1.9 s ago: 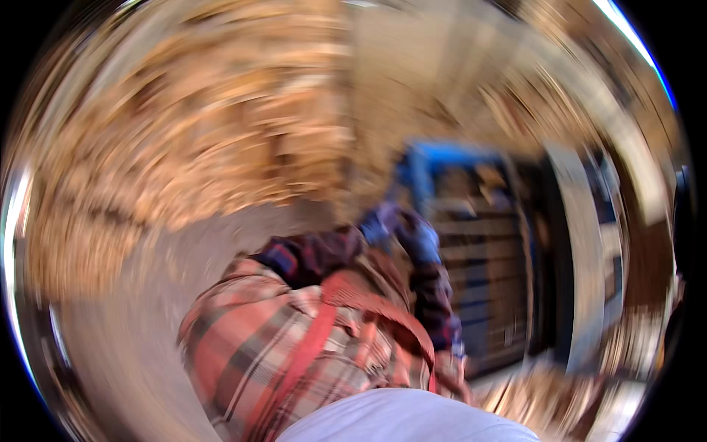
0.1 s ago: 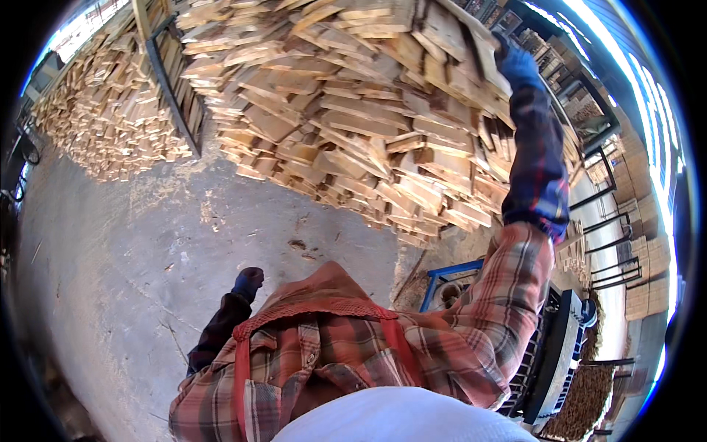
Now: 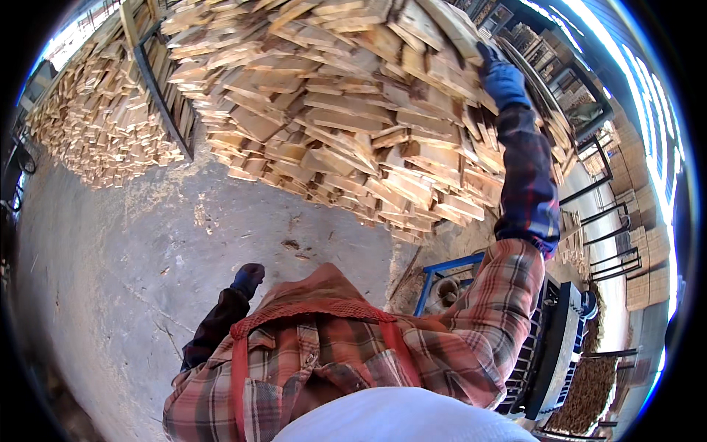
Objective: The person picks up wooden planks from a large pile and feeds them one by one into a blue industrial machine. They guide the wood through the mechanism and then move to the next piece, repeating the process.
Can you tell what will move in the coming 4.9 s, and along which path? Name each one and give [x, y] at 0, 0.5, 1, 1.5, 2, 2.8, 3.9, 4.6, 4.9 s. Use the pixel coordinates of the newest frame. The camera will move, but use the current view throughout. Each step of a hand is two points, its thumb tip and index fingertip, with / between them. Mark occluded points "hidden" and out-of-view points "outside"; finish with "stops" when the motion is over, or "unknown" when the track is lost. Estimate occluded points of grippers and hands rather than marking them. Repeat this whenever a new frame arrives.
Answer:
wide bark-edged plank: [453, 28] [466, 42] [475, 82] [467, 97] [450, 93] [494, 315] [560, 369] [520, 398] [486, 398]
narrow pale plank: hidden hidden hidden hidden hidden [543, 335] hidden [554, 392] [554, 392]
wide smooth pale plank: hidden hidden hidden [429, 93] [403, 128] [490, 396] [519, 394] [540, 386] [540, 386]
left hand: [264, 269]/[265, 272] [323, 273]/[322, 270] [348, 164]/[362, 165] [405, 61]/[407, 63] [373, 81]/[395, 91] [499, 309]/[499, 297] [555, 330]/[561, 311] [490, 385]/[494, 374] [455, 380]/[460, 367]
right hand: [485, 60]/[481, 43] [472, 73]/[470, 45] [486, 129]/[486, 88] [489, 171]/[493, 130] [478, 197]/[484, 172] [479, 380]/[483, 377] [510, 358]/[533, 360] [474, 412]/[475, 409] [422, 405]/[423, 399]

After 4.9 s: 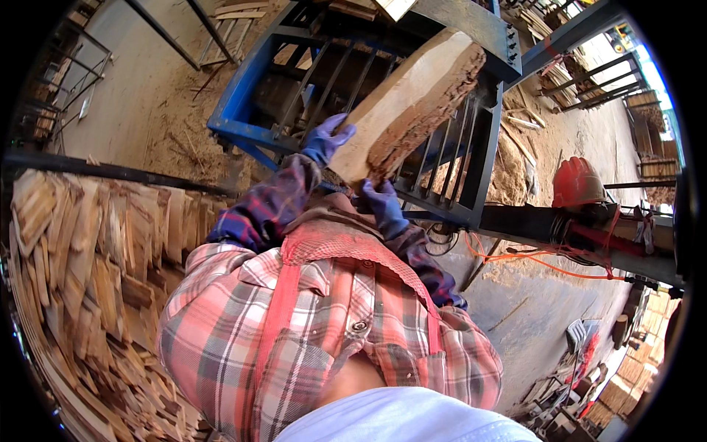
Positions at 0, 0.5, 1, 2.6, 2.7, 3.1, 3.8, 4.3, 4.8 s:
wide bark-edged plank: [409, 107] [347, 86] [353, 73] hidden hidden hidden hidden hidden hidden
narrow pale plank: [395, 7] [395, 7] [395, 7] [367, 65] [364, 62] [383, 60] hidden hidden hidden
pale wooden plank: outside outside outside outside outside outside [397, 70] [332, 73] [355, 64]
left hand: [357, 130]/[352, 120] [304, 109]/[299, 104] [327, 86]/[322, 88] [335, 105]/[328, 104] [339, 102]/[330, 101] [309, 14]/[319, 21] [363, 103]/[357, 102] [302, 96]/[301, 95] [365, 44]/[349, 21]
right hand: [367, 181]/[367, 178] [318, 166]/[337, 128] [350, 83]/[373, 62] [327, 148]/[348, 120] [330, 145]/[351, 117] [365, 117]/[381, 92] [391, 122]/[391, 114] [302, 146]/[324, 112] [327, 123]/[347, 95]

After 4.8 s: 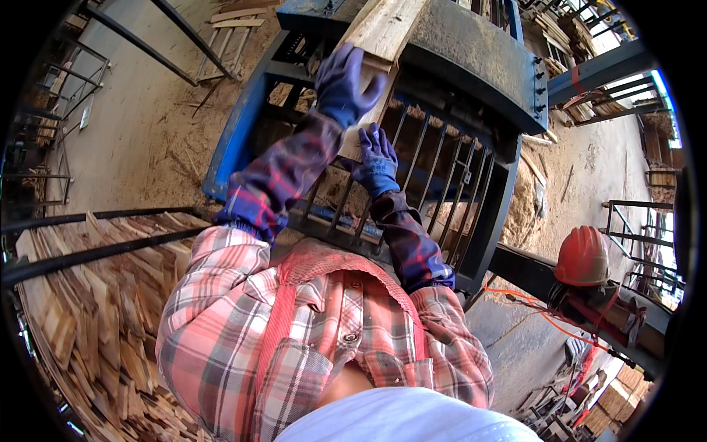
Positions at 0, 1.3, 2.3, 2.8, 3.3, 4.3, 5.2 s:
knotty wooden plank: [390, 25] [341, 124] [399, 71] hidden hidden hidden hidden
wide smooth pale plank: [362, 24] [362, 24] [457, 78] [341, 130] [320, 120] [330, 91] [328, 97]
left hand: [379, 81]/[361, 53] [314, 140]/[311, 137] [428, 137]/[437, 125] [306, 163]/[305, 154] [284, 148]/[280, 145] [327, 131]/[318, 137] [336, 131]/[332, 125]
right hand: [343, 161]/[362, 130] [310, 194]/[328, 159] [454, 112]/[441, 108] [335, 182]/[338, 166] [299, 201]/[315, 164] [323, 160]/[330, 143] [345, 123]/[346, 120]

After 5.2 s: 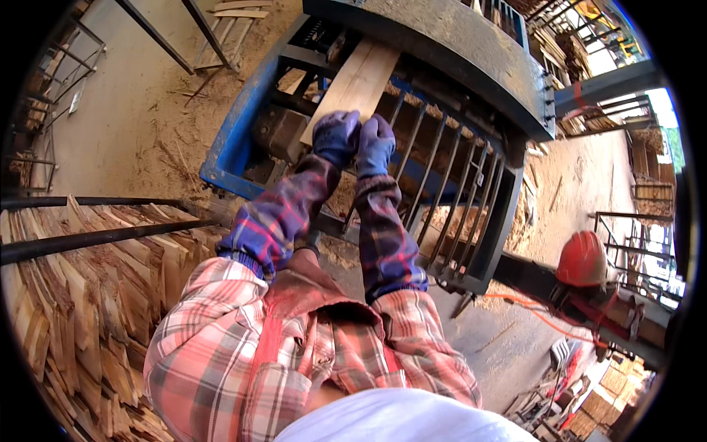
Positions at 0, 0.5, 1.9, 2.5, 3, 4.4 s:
wide smooth pale plank: [353, 91] [359, 80] [358, 72] hidden hidden hidden
left hand: [361, 128]/[357, 120] [349, 112]/[348, 106] [346, 95]/[349, 87] [264, 263]/[266, 252] [225, 380]/[214, 377] unknown
right hand: [371, 120]/[371, 117] [359, 110]/[362, 108] [369, 91]/[373, 87] [221, 274]/[212, 263] [193, 415]/[185, 416] outside

